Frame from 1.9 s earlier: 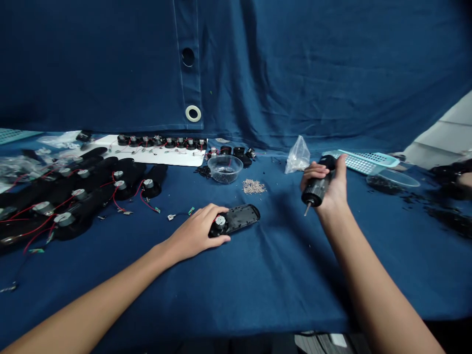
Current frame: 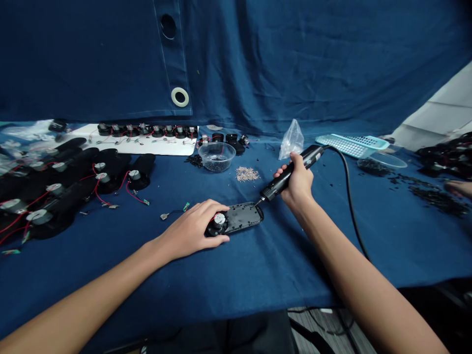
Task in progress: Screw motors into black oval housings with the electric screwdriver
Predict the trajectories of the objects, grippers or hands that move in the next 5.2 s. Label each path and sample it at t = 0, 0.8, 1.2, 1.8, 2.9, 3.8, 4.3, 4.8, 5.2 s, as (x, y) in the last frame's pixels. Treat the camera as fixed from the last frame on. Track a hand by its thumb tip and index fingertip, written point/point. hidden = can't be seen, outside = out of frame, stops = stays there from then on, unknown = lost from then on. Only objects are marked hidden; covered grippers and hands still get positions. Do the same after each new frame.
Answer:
right hand: (292, 153)/(293, 161) (294, 150)/(296, 160) (293, 152)/(295, 160) (294, 151)/(297, 160) (293, 151)/(295, 159) (297, 149)/(301, 154) stops

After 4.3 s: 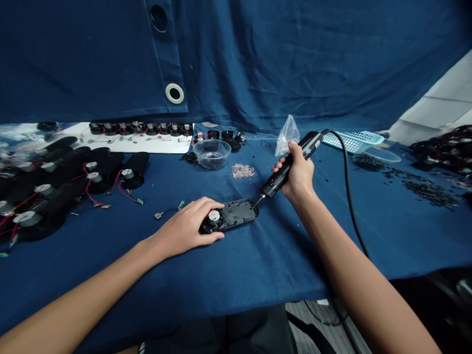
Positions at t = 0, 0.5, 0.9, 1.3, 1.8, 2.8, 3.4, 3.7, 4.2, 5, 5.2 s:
right hand: (291, 141)/(292, 152) (291, 141)/(292, 151) (291, 140)/(293, 150) (286, 141)/(290, 151) (295, 139)/(292, 149) (293, 142)/(288, 150) (289, 143)/(286, 153) (289, 143)/(287, 152) (309, 134)/(301, 148) (291, 140)/(287, 153) (292, 140)/(288, 153)

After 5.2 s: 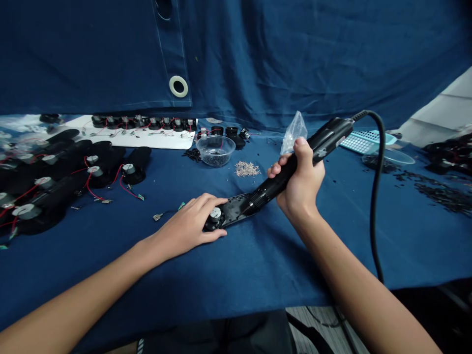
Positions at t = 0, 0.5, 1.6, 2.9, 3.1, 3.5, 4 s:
black corded electric screwdriver: (298, 164) (298, 164) (306, 159) (319, 150) (315, 152) (310, 153) (308, 153)
right hand: (305, 136)/(298, 151) (303, 137)/(297, 151) (293, 144)/(293, 152) (303, 138)/(303, 146) (300, 138)/(304, 145) (295, 141)/(299, 145) (293, 142)/(296, 147)

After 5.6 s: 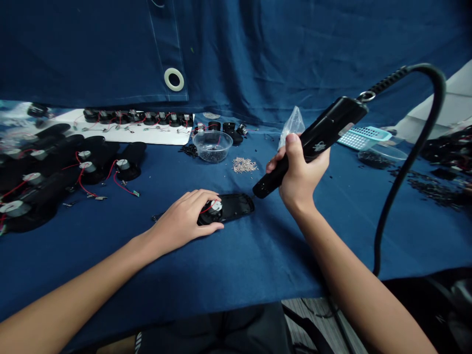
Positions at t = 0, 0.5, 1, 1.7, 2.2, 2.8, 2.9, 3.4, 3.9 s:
black corded electric screwdriver: (308, 147) (310, 146) (311, 145) (302, 155) (280, 171) (278, 170) (278, 170) (278, 170) (281, 173)
black oval housing with wired motor: (227, 207) (227, 208) (227, 207) (218, 192) (200, 177) stops
left hand: (221, 223)/(220, 202) (221, 224)/(219, 203) (221, 224)/(219, 203) (213, 208)/(209, 190) (199, 192)/(187, 172) (197, 189)/(186, 170) (197, 189)/(186, 170) stops
right hand: (293, 134)/(297, 139) (296, 133)/(300, 140) (292, 135)/(299, 139) (311, 127)/(306, 141) (277, 153)/(283, 155) (272, 155)/(279, 156) (272, 156)/(280, 156) (273, 156)/(280, 158) (276, 161)/(281, 162)

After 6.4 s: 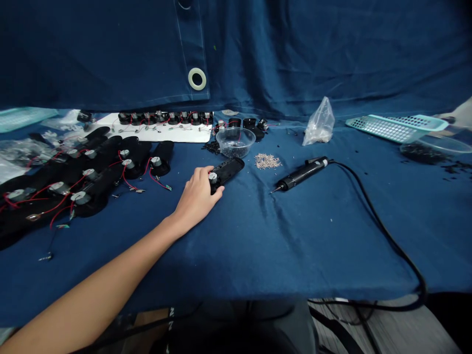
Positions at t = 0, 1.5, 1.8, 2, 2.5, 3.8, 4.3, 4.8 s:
black corded electric screwdriver: (302, 174) (302, 174) (302, 174) (302, 174) (298, 175) (312, 171) stops
black oval housing with wired motor: (226, 172) (226, 171) (226, 171) (226, 172) (225, 172) (241, 185) stops
left hand: (221, 187)/(214, 169) (221, 187)/(213, 169) (221, 187)/(214, 168) (220, 187)/(214, 169) (220, 187)/(214, 169) (235, 198)/(234, 180) (210, 198)/(210, 191) (209, 184)/(205, 185)

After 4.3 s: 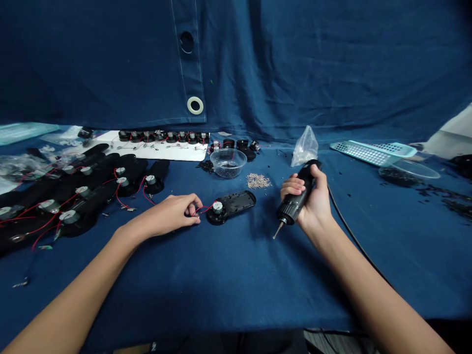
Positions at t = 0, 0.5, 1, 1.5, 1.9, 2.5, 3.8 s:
left hand: (201, 218)/(202, 211) (201, 205)/(197, 205) (204, 214)/(198, 210) (202, 210)/(197, 210) (203, 204)/(200, 206) (199, 192)/(204, 193) (226, 220)/(227, 193)
right hand: (313, 161)/(303, 176) (310, 162)/(302, 176) (307, 164)/(299, 176) (306, 167)/(297, 177) (305, 167)/(297, 177) (304, 168)/(296, 177) (290, 173)/(296, 179)

